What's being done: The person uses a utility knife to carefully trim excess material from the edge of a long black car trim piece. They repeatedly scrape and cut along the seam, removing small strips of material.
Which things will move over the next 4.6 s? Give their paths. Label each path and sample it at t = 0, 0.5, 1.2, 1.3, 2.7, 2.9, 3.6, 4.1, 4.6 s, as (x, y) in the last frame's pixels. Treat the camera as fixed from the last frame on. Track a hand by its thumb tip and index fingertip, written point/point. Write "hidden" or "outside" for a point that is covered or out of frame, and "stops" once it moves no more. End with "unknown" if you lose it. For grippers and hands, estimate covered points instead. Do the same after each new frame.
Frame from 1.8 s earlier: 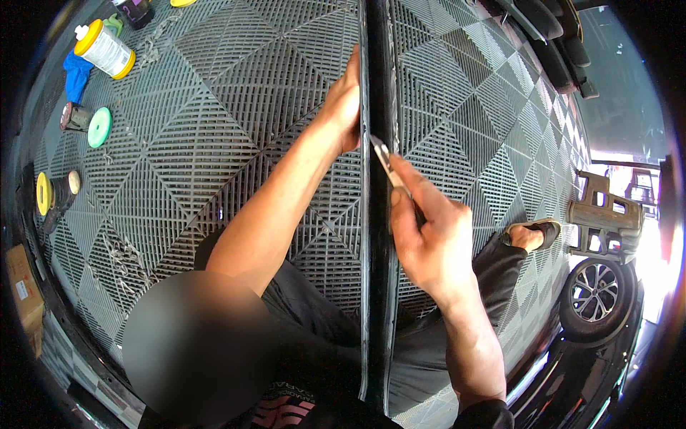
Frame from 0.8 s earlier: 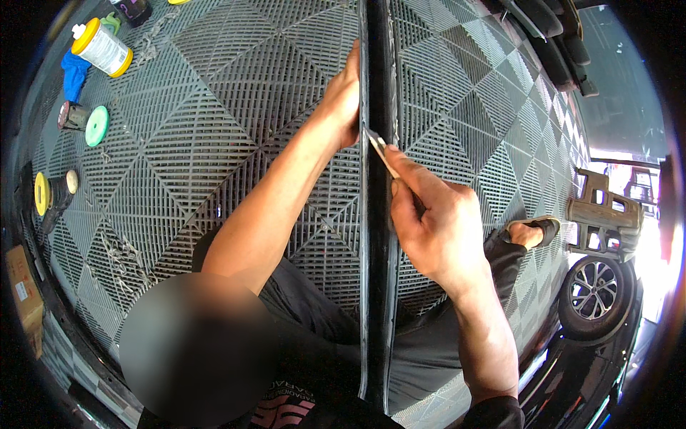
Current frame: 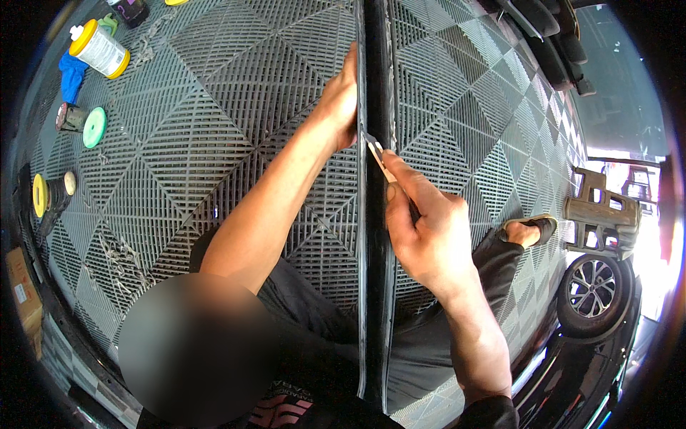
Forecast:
metal utility knife: (388, 173) (387, 175) (387, 194) (388, 194) (388, 188) (387, 190) (390, 212) (391, 175) (390, 177)
left hand: (356, 43)/(382, 61) (359, 41)/(385, 62) (355, 44)/(389, 77) (355, 45)/(389, 78) (358, 41)/(391, 70) (358, 41)/(390, 69) (371, 56)/(362, 44) (368, 47)/(371, 44) (361, 43)/(378, 56)
right hand: (395, 190)/(389, 156) (394, 190)/(388, 157) (399, 212)/(393, 179) (400, 211)/(394, 178) (401, 206)/(393, 173) (397, 207)/(390, 174) (399, 227)/(396, 190) (396, 192)/(393, 158) (401, 195)/(395, 163)

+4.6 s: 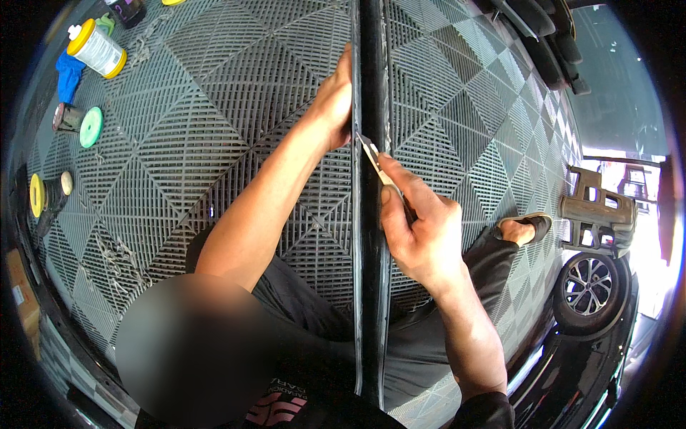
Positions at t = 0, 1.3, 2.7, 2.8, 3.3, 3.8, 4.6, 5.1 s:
metal utility knife: (383, 176) (381, 182) (380, 209) (380, 211) (381, 217) (379, 225) (378, 233) (392, 241)
left hand: (354, 44)/(372, 57) (367, 52)/(365, 47) (355, 45)/(384, 73) (354, 45)/(386, 77) (370, 52)/(367, 47) (375, 57)/(366, 44) (375, 61)/(368, 44) (369, 56)/(362, 45)
right hand: (393, 193)/(387, 162) (391, 198)/(385, 168) (387, 227)/(382, 191) (386, 228)/(382, 193) (393, 235)/(384, 201) (386, 248)/(382, 208) (386, 254)/(380, 216) (399, 261)/(405, 219)

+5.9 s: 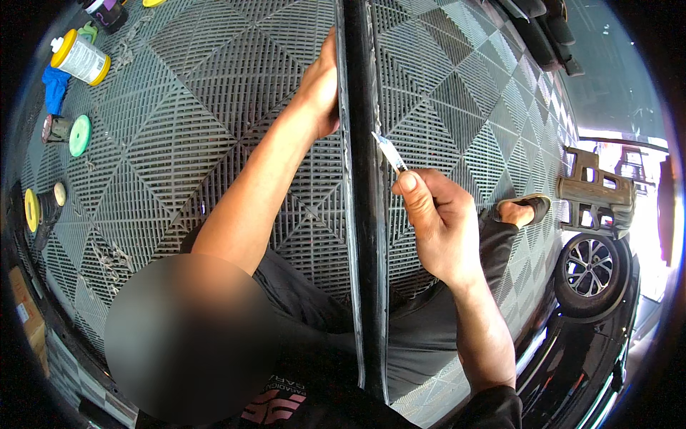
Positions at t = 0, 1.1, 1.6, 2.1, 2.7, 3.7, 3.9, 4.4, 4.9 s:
metal utility knife: (397, 162) (371, 163) (369, 178) (369, 195) (364, 205) (360, 233) (371, 241) (371, 207) (364, 198)
long black car trim piece: (367, 191) (367, 193) (365, 194) (362, 199) (366, 178) (366, 200) (368, 196) (364, 207) (363, 207)
left hand: (352, 37)/(343, 24) (346, 49)/(342, 32) (350, 46)/(346, 28) (353, 35)/(354, 35) (350, 39)/(354, 37) (351, 37)/(355, 36) (350, 37)/(352, 33) (356, 38)/(359, 33) (356, 36)/(365, 36)
right hand: (401, 179)/(398, 192) (388, 184)/(380, 152) (386, 199)/(376, 165) (385, 217)/(372, 180) (386, 233)/(369, 193) (383, 266)/(369, 227) (387, 260)/(378, 222) (385, 226)/(378, 187) (383, 229)/(371, 187)

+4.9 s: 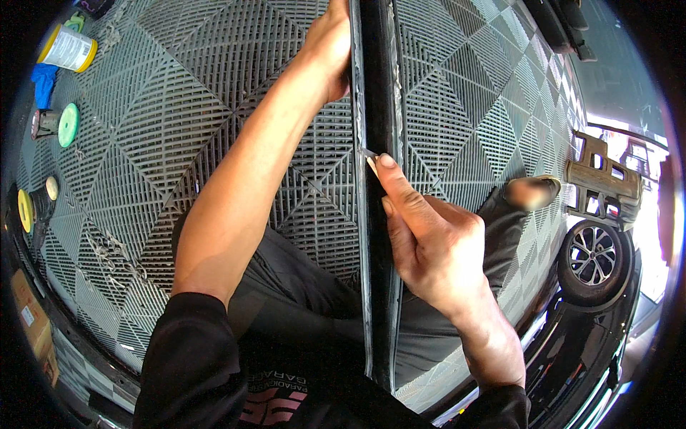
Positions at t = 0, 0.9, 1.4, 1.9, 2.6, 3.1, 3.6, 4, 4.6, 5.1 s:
metal utility knife: (376, 172) (381, 190) (386, 184) (377, 174) (375, 173) (374, 174) (371, 187) (375, 188) (378, 192) (375, 198)
long black car trim piece: (372, 181) (371, 184) (374, 182) (372, 182) (373, 184) (372, 185) (378, 167) (382, 167) (383, 168) (383, 174)
right hand: (397, 208)/(385, 160) (399, 221)/(389, 172) (392, 211)/(392, 158) (399, 210)/(386, 163) (403, 215)/(385, 164) (403, 216)/(384, 167) (404, 230)/(387, 182) (404, 229)/(388, 181) (407, 232)/(390, 184) (404, 236)/(386, 190)

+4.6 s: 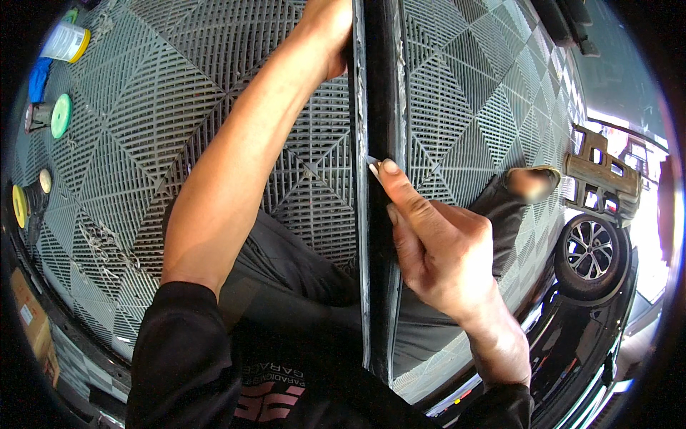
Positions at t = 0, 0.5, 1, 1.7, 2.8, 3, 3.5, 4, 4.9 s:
metal utility knife: (376, 173) (373, 180) (372, 185) (377, 199) (385, 205) (384, 199) (375, 190) (376, 196) (371, 220)
long black car trim piece: (382, 150) (382, 156) (379, 160) (380, 165) (380, 160) (380, 158) (382, 163) (383, 168) (379, 176)
right hand: (407, 216)/(390, 164) (404, 221)/(385, 170) (405, 228)/(386, 178) (401, 235)/(389, 189) (401, 229)/(395, 183) (402, 223)/(393, 179) (402, 229)/(387, 182) (403, 234)/(389, 185) (397, 261)/(384, 216)

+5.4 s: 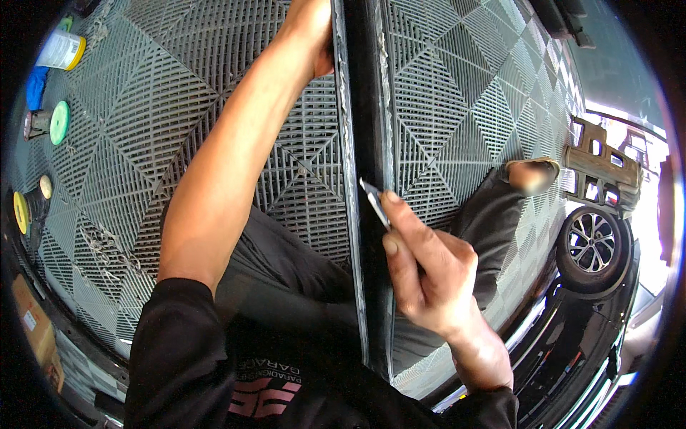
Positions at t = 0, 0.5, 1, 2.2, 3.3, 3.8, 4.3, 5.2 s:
metal utility knife: (382, 214) (376, 140) (365, 132) (363, 220) (372, 190) (362, 212) (361, 241) (372, 207)
right hand: (396, 238)/(391, 194) (390, 166)/(384, 124) (387, 162)/(374, 115) (394, 260)/(375, 215) (396, 219)/(381, 171) (392, 255)/(374, 206) (390, 289)/(372, 239) (391, 232)/(381, 186)

